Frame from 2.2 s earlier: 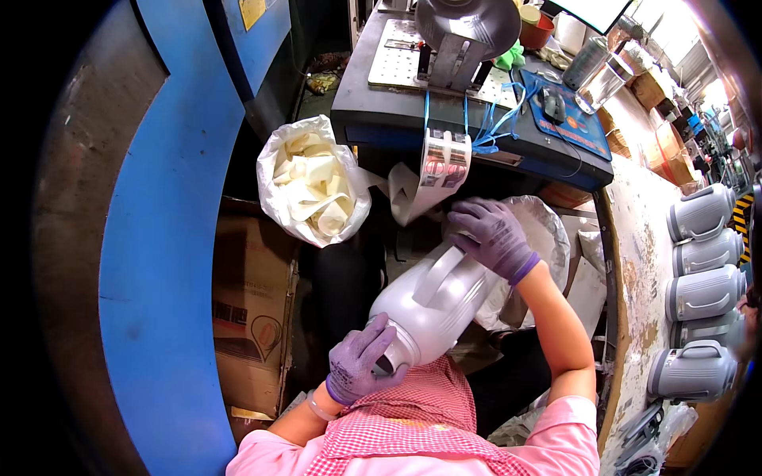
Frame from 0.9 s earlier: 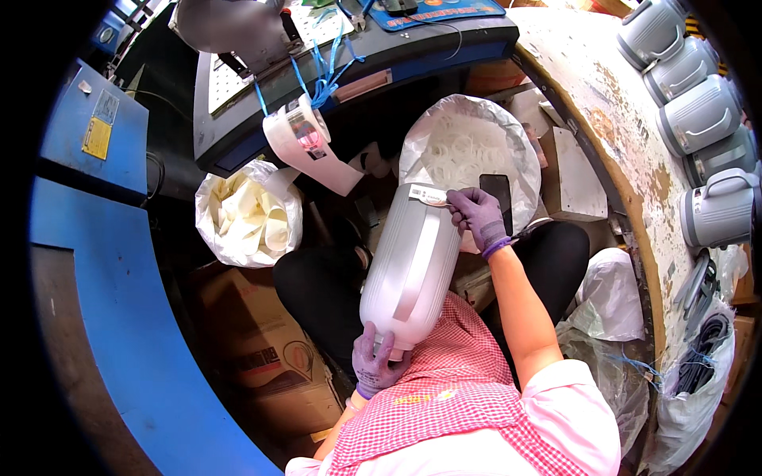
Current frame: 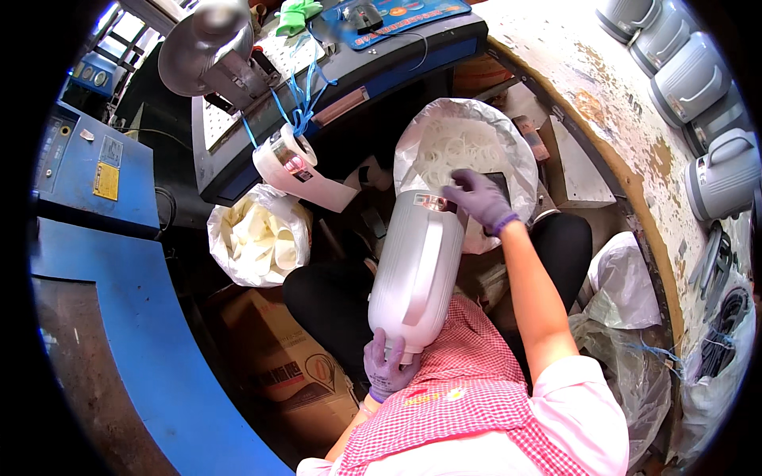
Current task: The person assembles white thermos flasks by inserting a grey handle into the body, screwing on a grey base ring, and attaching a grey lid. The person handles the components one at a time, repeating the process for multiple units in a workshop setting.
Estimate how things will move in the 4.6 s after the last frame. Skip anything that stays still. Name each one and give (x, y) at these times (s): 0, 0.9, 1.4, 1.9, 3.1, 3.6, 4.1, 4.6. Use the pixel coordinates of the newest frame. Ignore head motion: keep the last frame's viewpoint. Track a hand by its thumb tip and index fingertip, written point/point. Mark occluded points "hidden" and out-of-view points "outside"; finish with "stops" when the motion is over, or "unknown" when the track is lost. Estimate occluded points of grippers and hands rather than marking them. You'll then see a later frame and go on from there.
white thermos body: (417, 271) (439, 55) outside (213, 39) stops
white thermos body: (205, 48) (205, 48) (125, 154) (201, 274) (486, 362) (519, 362) (485, 350) (536, 373)
grey U-shaped handle: hidden hidden hidden hidden hidden (700, 273) (729, 254) (557, 257)
left hand: (416, 352)/(402, 338) (201, 92)/(181, 96) (198, 172)/(189, 166) (295, 311)/(257, 300) (353, 362)/(318, 273) (384, 345)/(387, 304) (379, 346)/(347, 287) (495, 371)/(501, 356)
right hand: (448, 190)/(456, 175) (532, 115)/(528, 95) outside (257, 66)/(265, 31) (688, 260)/(703, 254) (696, 291)/(712, 285) (756, 262)/(752, 252) (520, 412)/(522, 364)

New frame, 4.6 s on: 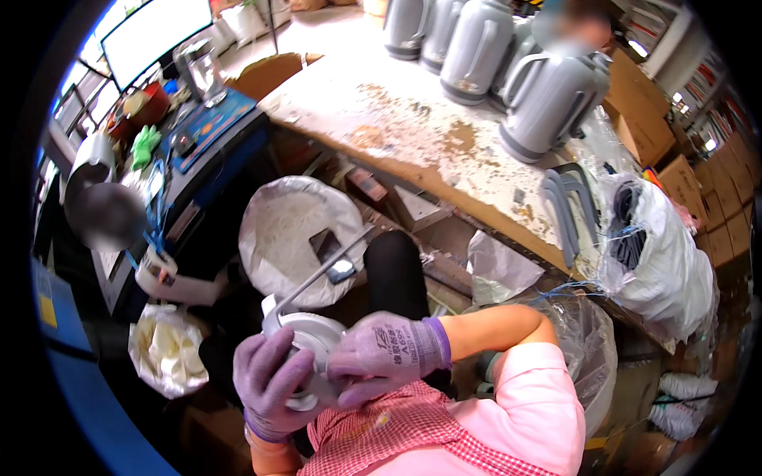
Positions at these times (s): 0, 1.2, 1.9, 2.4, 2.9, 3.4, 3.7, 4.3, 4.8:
white thermos body: (307, 357) (265, 406) (348, 397) (347, 396) (327, 382) (339, 360) (338, 361) (291, 325) (230, 302)
grey U-shaped handle: (319, 271) (239, 295) (289, 292) (285, 293) (295, 251) (209, 431) (209, 440) (177, 413) (175, 407)
grey base ring: hidden hidden hidden hidden hidden hidden (514, 368) (476, 372) (366, 384)
left hand: (323, 377)/(298, 358) (321, 445)/(287, 455) (300, 382)/(311, 382) (305, 395)/(314, 366) (292, 395)/(258, 354) (225, 399)/(182, 354) (246, 407)/(209, 370) (194, 384)/(168, 359) (191, 376)/(168, 365)
right hand: (363, 404)/(346, 365) (287, 340)/(275, 318) (378, 286)/(341, 315) (376, 290)/(335, 309) (373, 297)/(333, 286) (486, 341)/(490, 336) (512, 361)/(523, 355) (474, 353)/(471, 347) (389, 401)/(363, 372)

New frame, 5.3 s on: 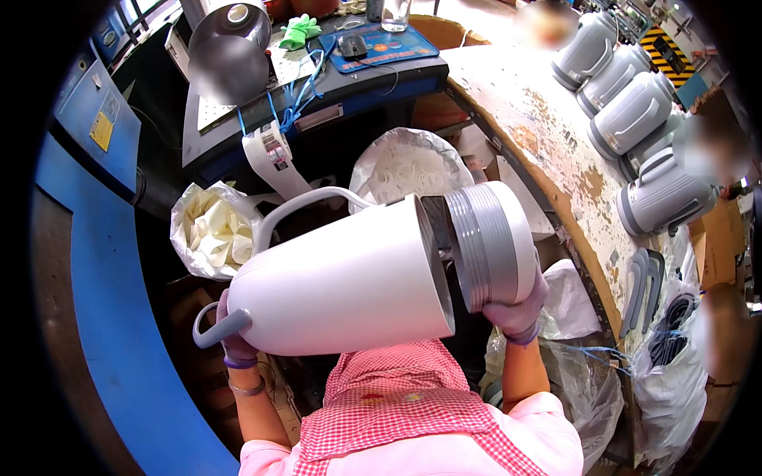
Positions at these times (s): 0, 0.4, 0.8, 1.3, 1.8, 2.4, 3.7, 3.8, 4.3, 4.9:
white thermos body: (339, 283) (383, 294) (385, 270) (364, 321) (356, 233) (382, 332) (677, 185) (673, 177) stops
grey U-shaped handle: (214, 328) (247, 296) (217, 335) (251, 262) (179, 290) (133, 293) hidden hidden hidden hidden
grey base ring: (491, 246) (513, 288) (527, 253) (507, 346) (512, 233) (461, 323) (632, 214) (634, 201) stops
small sticker label: hidden hidden (464, 213) (454, 196) (444, 179) hidden hidden (640, 193) stops
white sack of handles: (669, 363) (669, 363) (669, 363) (669, 363) (669, 363) (669, 363) (669, 363) (669, 363) (669, 363) (681, 378)
left hand: (241, 305)/(239, 287) (261, 279)/(283, 276) (245, 308)/(240, 271) (266, 271)/(291, 260) (239, 254)/(212, 216) (259, 382)/(207, 298) (270, 259)/(259, 224) (274, 256)/(262, 221) (291, 239)/(287, 205) (258, 255)/(266, 220)
right hand: (481, 303)/(504, 252) (481, 330)/(515, 280) (507, 325)/(523, 256) (520, 354)/(536, 349) (510, 321)/(517, 237) (429, 274)/(428, 259) (652, 197)/(655, 199) (648, 193)/(655, 200) (626, 292)/(640, 280) (695, 334)/(697, 336)

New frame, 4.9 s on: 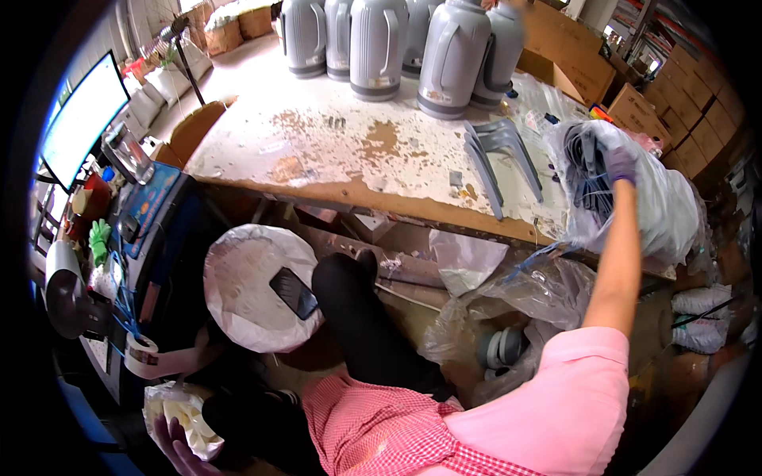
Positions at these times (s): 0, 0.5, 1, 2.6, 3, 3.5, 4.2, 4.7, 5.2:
white sack of handles: (637, 196) (615, 171) (623, 180) (586, 211) stops
bunch of grey handles: (587, 173) (587, 173) (587, 173) (577, 187) (535, 168) (504, 169) stops
left hand: (174, 439)/(165, 414) (184, 409)/(164, 378) (194, 396)/(191, 370) (193, 405)/(189, 380) (208, 378)/(202, 350) (202, 391)/(200, 364) (198, 458)/(190, 443) outside outside
right hand: (614, 150)/(619, 148) (555, 146)/(560, 138) (658, 160)/(665, 154) (577, 181)/(597, 163) (509, 167)/(518, 152) (467, 120)/(482, 109) (510, 185)/(532, 167) (399, 211)/(403, 183) (296, 318)/(274, 299)

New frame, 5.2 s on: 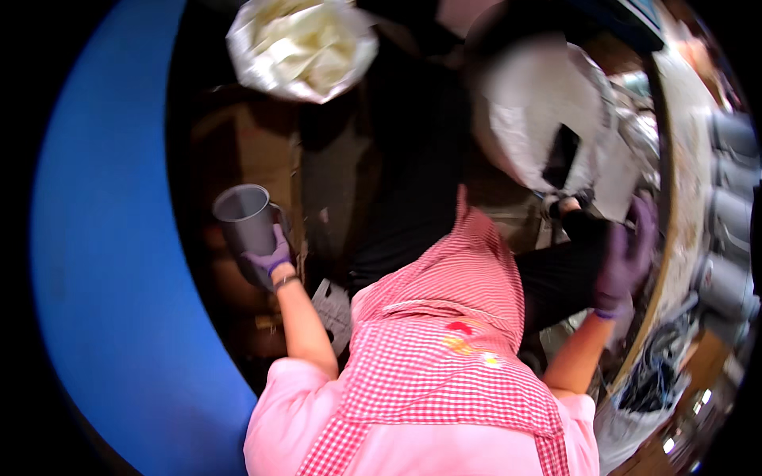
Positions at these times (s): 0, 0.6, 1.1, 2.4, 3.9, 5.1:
white thermos body: (250, 232) (508, 197) (612, 300) (545, 186) (569, 175) (493, 141)
left hand: (239, 247)/(252, 228) (432, 87)/(436, 45) (630, 259)/(642, 183) (532, 250)/(542, 128) (576, 233)/(613, 179) (451, 221)/(441, 165)
right hand: (615, 223)/(633, 199) (545, 285)/(561, 258) (632, 296)/(662, 244) (633, 64)/(633, 61) (573, 227)/(570, 212) (550, 33)/(552, 17)

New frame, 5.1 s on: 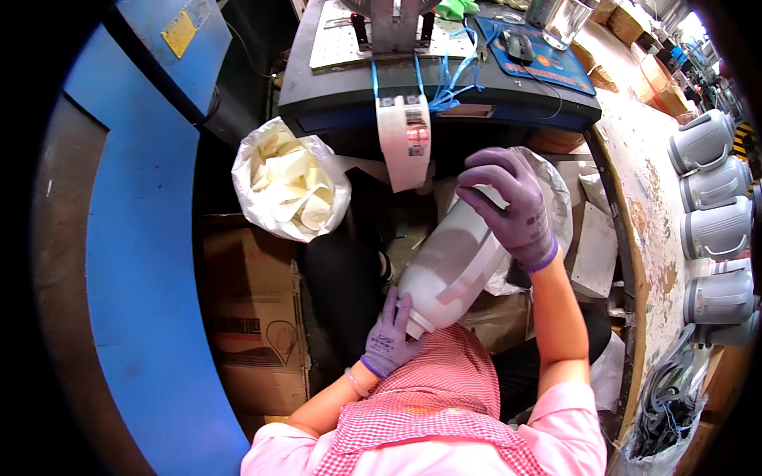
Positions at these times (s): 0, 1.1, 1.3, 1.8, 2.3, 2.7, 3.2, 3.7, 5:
white thermos body: (393, 6) (393, 6) (393, 6) (393, 6) (393, 6) (393, 6) (393, 6) outside (472, 355)
white thermos body: (452, 264) (471, 259) (471, 259) (472, 257) (473, 260) (483, 257) (545, 228) outside outside
right hand: (462, 184)/(461, 170) (524, 224)/(520, 226) (517, 216)/(513, 220) (518, 213)/(514, 218) (524, 225)/(532, 225) (512, 182)/(518, 172) (602, 234)/(598, 210) (551, 2)/(541, 18) (477, 365)/(487, 289)

